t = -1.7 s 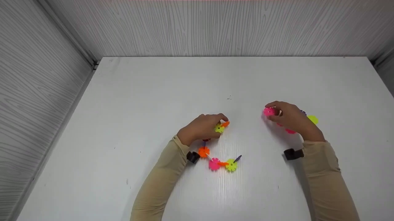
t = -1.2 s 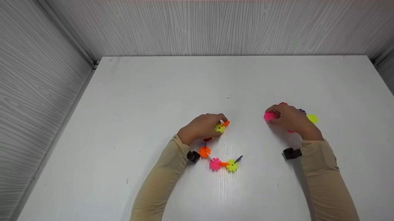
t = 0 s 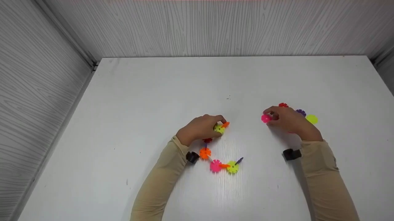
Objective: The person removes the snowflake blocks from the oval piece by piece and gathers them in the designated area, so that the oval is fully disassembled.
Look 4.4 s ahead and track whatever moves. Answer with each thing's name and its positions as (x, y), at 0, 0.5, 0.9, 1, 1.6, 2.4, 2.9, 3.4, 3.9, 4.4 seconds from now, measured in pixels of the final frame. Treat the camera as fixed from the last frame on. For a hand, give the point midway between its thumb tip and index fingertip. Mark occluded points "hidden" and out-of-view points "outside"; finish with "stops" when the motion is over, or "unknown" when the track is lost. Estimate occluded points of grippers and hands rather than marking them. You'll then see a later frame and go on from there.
orange snowflake block: (226, 125) (227, 123) (230, 123) (231, 123) (237, 122) (240, 123) stops
yellow snowflake block: (220, 129) (221, 127) (224, 126) (224, 125) (229, 124) (232, 125) stops
multicolored snowflake block chain: (215, 166) (215, 163) (212, 161) (210, 159) (210, 157) (204, 152) (203, 151) (201, 153) (204, 152) (200, 152)
left hand: (221, 126) (222, 125) (223, 124) (223, 124) (227, 121) (230, 123) (230, 122) (232, 126) stops
right hand: (264, 116) (258, 115) (244, 118) (240, 119) (233, 123) (236, 126) stops

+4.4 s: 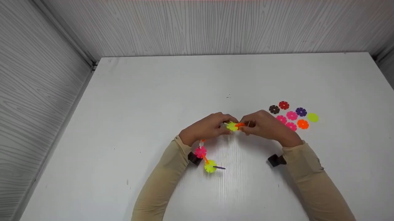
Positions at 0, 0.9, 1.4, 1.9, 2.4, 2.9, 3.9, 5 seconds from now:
orange snowflake block: (240, 125) (240, 127) (241, 124) (240, 121) (240, 123) (240, 122) (240, 118) (242, 114)
yellow snowflake block: (232, 126) (231, 128) (232, 126) (231, 123) (230, 125) (231, 125) (230, 120) (231, 116)
multicolored snowflake block chain: (200, 152) (196, 150) (198, 151) (199, 150) (199, 150) (210, 158) stops
left hand: (232, 126) (232, 128) (232, 126) (230, 123) (230, 125) (231, 124) (230, 120) (231, 114)
right hand: (237, 127) (239, 131) (239, 129) (239, 126) (236, 126) (236, 125) (238, 125) (238, 117)

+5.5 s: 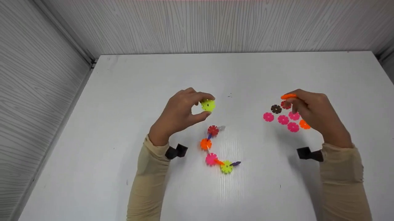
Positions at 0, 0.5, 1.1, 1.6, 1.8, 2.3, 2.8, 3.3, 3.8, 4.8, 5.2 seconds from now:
orange snowflake block: (289, 96) (287, 100) (286, 114) (287, 126) (285, 127) (284, 130) stops
yellow snowflake block: (208, 105) (232, 115) (260, 126) (262, 129) (264, 127) (265, 131) stops
left hand: (208, 104) (233, 114) (260, 125) (262, 128) (263, 127) (263, 129) (260, 130) (260, 127) (258, 114) (220, 122) (215, 130)
right hand: (281, 100) (283, 97) (283, 110) (282, 121) (280, 124) (279, 126) (279, 127) (278, 127) (274, 119) (245, 117) (241, 120)

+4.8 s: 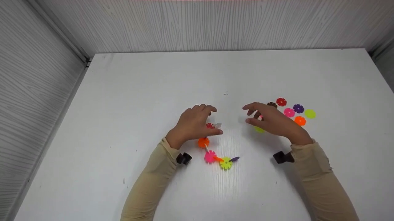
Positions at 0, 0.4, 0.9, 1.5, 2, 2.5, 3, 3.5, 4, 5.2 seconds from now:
white snowflake block: (217, 125) (217, 125) (226, 125) (233, 128) (233, 126) (235, 123) (246, 116) (257, 117) (266, 124) (269, 134)
red snowflake block: (210, 126) (210, 128) (217, 127) (225, 129) (225, 128) (221, 123) (217, 123) (216, 125) stops
blue snowflake block: hidden hidden hidden (219, 131) (220, 130) (215, 126) (211, 125) (210, 127) (209, 125) (211, 128)
multicolored snowflake block chain: (211, 157) (210, 157) (212, 157) (215, 157) (215, 155) (208, 150) (204, 148) stops
left hand: (217, 120) (212, 127) (220, 126) (225, 127) (226, 126) (221, 123) (218, 123) (214, 123) stops
right hand: (242, 114) (238, 117) (232, 123) (230, 127) (229, 128) (230, 124) (239, 117) (257, 113) (265, 119) (269, 129)

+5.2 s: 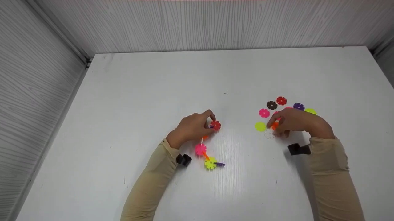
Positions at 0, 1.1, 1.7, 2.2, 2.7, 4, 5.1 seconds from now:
red snowflake block: (215, 126) (225, 129) (231, 132) (244, 134) (250, 127) (256, 116) (253, 113)
blue snowflake block: (211, 128) (218, 130) (224, 131) (224, 131) (220, 130) (222, 132) (226, 130)
multicolored snowflake block chain: (201, 150) (202, 148) (206, 149) (202, 146) (201, 145) (202, 145) (205, 142)
left hand: (213, 123) (218, 129) (223, 132) (222, 131) (219, 131) (214, 131) (217, 129)
right hand: (269, 128) (231, 127) (227, 131) (236, 128) (245, 121) (257, 111) (255, 111)

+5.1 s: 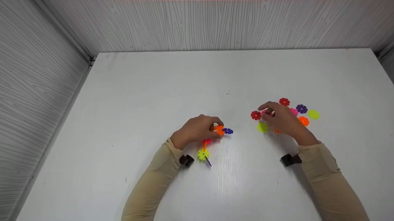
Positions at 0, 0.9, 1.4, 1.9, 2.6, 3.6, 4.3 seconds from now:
blue snowflake block: (228, 131) (234, 126) (237, 128) (239, 127) (248, 122) (254, 121) (250, 123)
multicolored snowflake block chain: (207, 142) (213, 139) (217, 143) (217, 142) (209, 136) (204, 141) (207, 141)
left hand: (219, 130) (226, 125) (229, 126) (231, 127) (221, 121) (218, 125) (217, 125)
right hand: (257, 112) (236, 123) (233, 127) (234, 128) (244, 121) (253, 118) (249, 120)

